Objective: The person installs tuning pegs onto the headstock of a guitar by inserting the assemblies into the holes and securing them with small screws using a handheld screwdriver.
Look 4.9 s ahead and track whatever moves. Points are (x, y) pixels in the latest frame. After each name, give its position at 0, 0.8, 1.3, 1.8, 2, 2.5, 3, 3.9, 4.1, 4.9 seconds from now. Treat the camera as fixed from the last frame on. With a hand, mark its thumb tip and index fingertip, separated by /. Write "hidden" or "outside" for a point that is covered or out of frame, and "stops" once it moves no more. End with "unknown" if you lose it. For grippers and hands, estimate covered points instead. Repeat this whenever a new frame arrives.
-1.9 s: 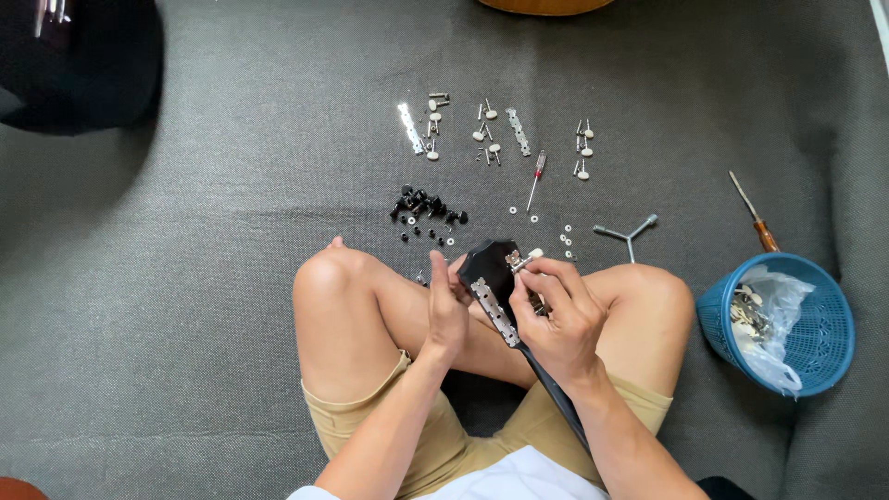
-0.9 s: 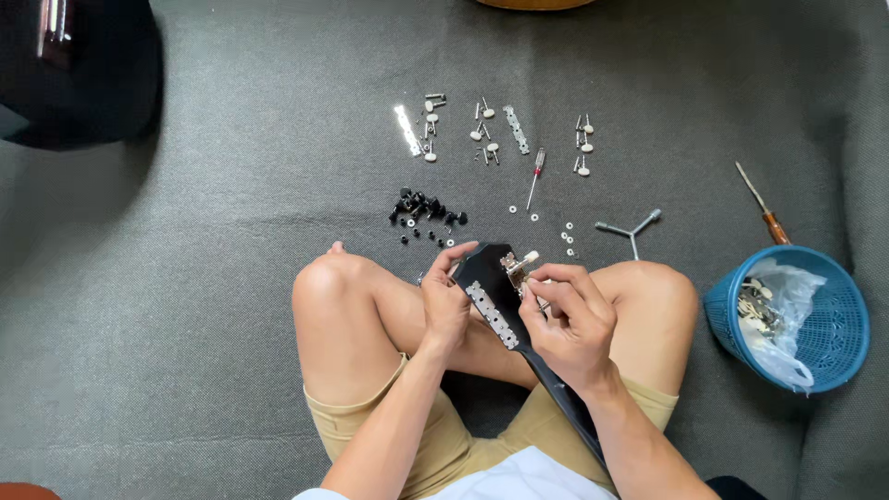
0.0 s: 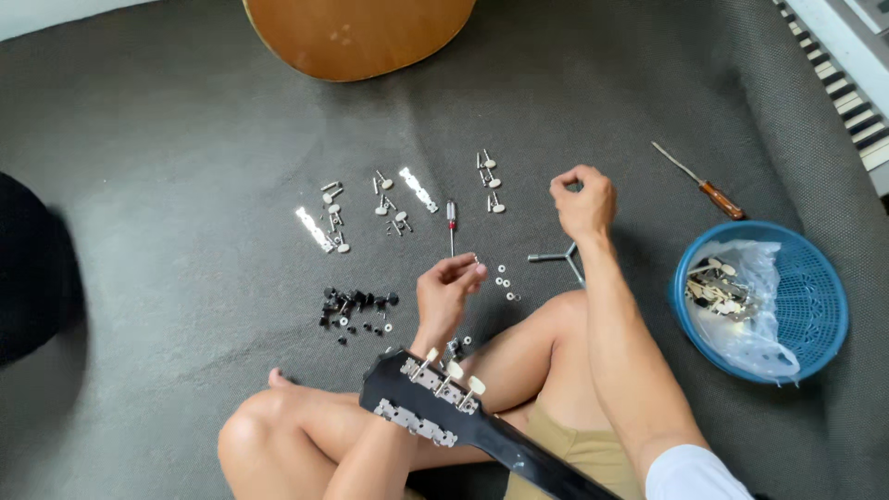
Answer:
black-handled screwdriver: (574, 186) (556, 197) (564, 189) (512, 237) (467, 331) (432, 370) (435, 352) hidden hidden hidden
tuning peg with white knob: (426, 362) (426, 362) (426, 362) (426, 362) (426, 362) (432, 363) (439, 367) (542, 203) stops
small metal tuner post: (475, 260) (535, 203) (522, 201) stops
left hand: (488, 268)/(475, 257) (535, 209)/(529, 209) (470, 212)/(468, 217) (358, 312)/(400, 320) (341, 379)/(383, 375) (411, 396)/(395, 414) (423, 393)/(412, 408) (304, 379)/(291, 395) (309, 385)/(294, 391) (289, 362)/(261, 397)
right hand: (558, 184)/(559, 184) (545, 201)/(542, 200) (554, 191)/(550, 186) (492, 227)/(491, 227) (435, 327)/(428, 328) (422, 391)/(448, 384) (425, 389)/(441, 386) (547, 203)/(544, 209) (535, 199)/(549, 212) (553, 188)/(562, 177)

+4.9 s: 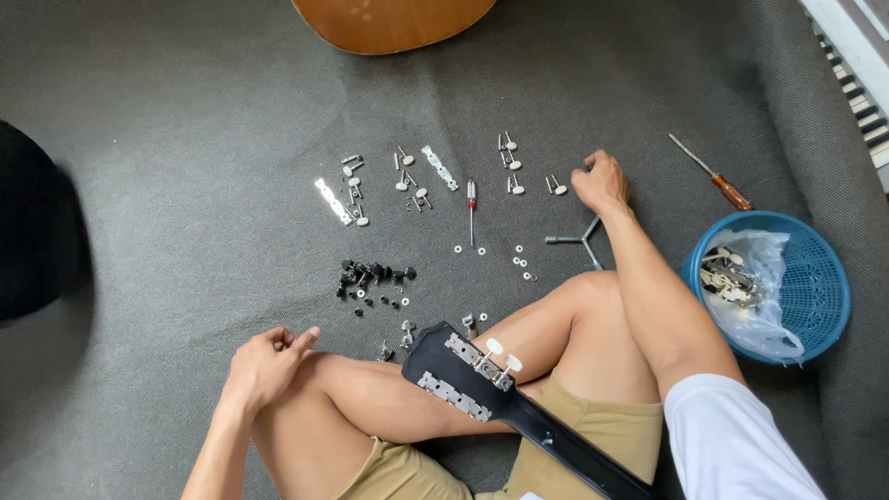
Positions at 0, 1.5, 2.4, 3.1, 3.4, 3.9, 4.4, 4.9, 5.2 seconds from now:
black guitar with tuner plates on its headstock: (458, 375) (458, 375) (461, 373) (439, 355) (437, 351) (444, 356) stops
small screwdriver with clear and red handle: (472, 208) (472, 208) hidden (517, 196) (518, 195) (534, 173) (466, 394) (457, 393) (446, 398)
left hand: (316, 328)/(287, 362) (322, 332)/(299, 356) (475, 418)/(466, 398) (444, 394)/(432, 385) (444, 385)/(429, 379) (397, 376)/(402, 356) (405, 368)/(405, 358) stops
right hand: (577, 174)/(586, 163) (579, 192)/(589, 171) (468, 236)/(473, 233) (521, 208)/(518, 202) (516, 201)/(518, 197) (529, 180)/(536, 166) (432, 463)/(432, 441) (416, 461)/(419, 441) (400, 475)/(386, 463)

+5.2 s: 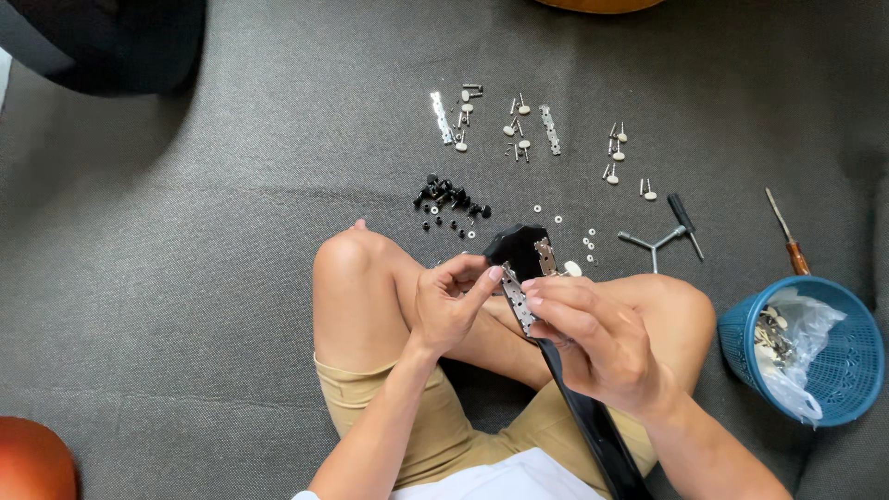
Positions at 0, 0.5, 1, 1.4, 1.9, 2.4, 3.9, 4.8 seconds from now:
black guitar with tuner plates on its headstock: (528, 278) (532, 279) (539, 275) (538, 281) (532, 276) (525, 274) (516, 268) (501, 264)
left hand: (496, 272)/(497, 268) (501, 270)/(482, 285) (496, 269)/(493, 269) (491, 273)/(494, 272) (483, 277)/(484, 248) (512, 285)/(508, 267) (505, 279)/(505, 272) (504, 285)/(501, 279)
right hand: (530, 323)/(526, 306) (547, 317)/(536, 296) (544, 289)/(516, 290) (538, 315)/(523, 287) (533, 317)/(519, 318) (535, 313)/(576, 307) (533, 333)/(557, 333) (567, 355)/(586, 352)

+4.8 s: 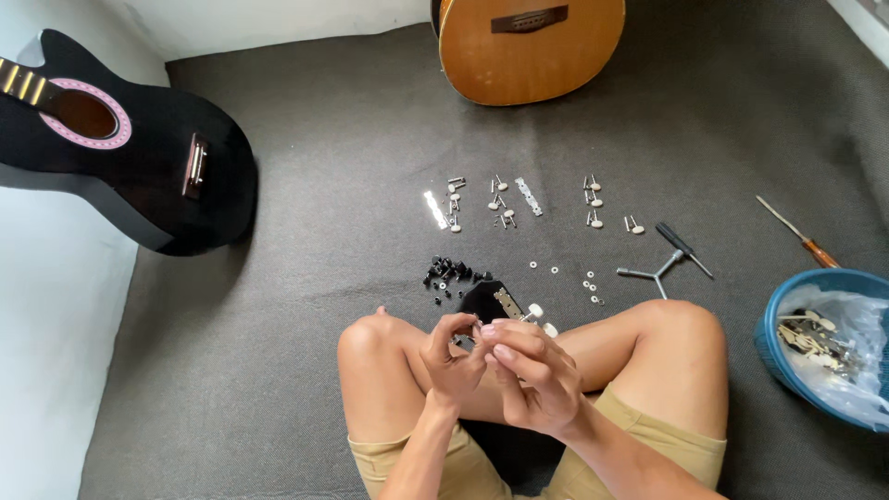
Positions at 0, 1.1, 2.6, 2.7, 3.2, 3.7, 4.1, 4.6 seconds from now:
small screwdriver with clear and red handle: (483, 331) (463, 344) (469, 333) (477, 335) (470, 325) (468, 326) (475, 330) (479, 333)
left hand: (478, 326)/(472, 320) (465, 337)/(459, 332) (474, 329)/(469, 322) stops
right hand: (499, 360)/(500, 351) (475, 369)/(471, 364) (480, 368)/(480, 359) (481, 362)/(492, 350) (493, 356)/(482, 352) (491, 365)/(476, 359) (481, 353)/(483, 341) (474, 364)/(480, 357)

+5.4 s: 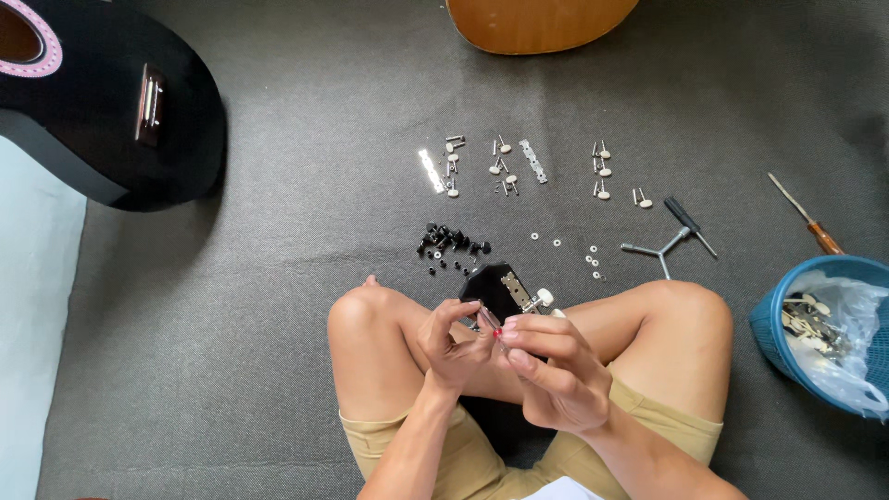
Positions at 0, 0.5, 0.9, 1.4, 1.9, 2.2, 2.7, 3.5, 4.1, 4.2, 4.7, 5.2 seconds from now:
black guitar with tuner plates on its headstock: (500, 303) (500, 303) (501, 304) (499, 302) (499, 302) (493, 296) (493, 295) (498, 297) (499, 282) (499, 285) stops
small screwdriver with clear and red handle: (497, 332) (497, 333) (499, 335) (496, 331) (498, 332) (486, 334) (491, 354) (496, 371) (495, 312) (497, 310) (497, 316) (491, 315)
right hand: (516, 357)/(514, 356) (499, 364)/(506, 360) (500, 366)/(506, 362) (517, 365)/(516, 361) (506, 370)/(510, 358) (507, 366)/(503, 359) (503, 360)/(509, 362) (502, 377)/(508, 378) (512, 336)/(505, 325) (509, 334)/(509, 322) (516, 341)/(520, 336) (514, 337)/(509, 329)

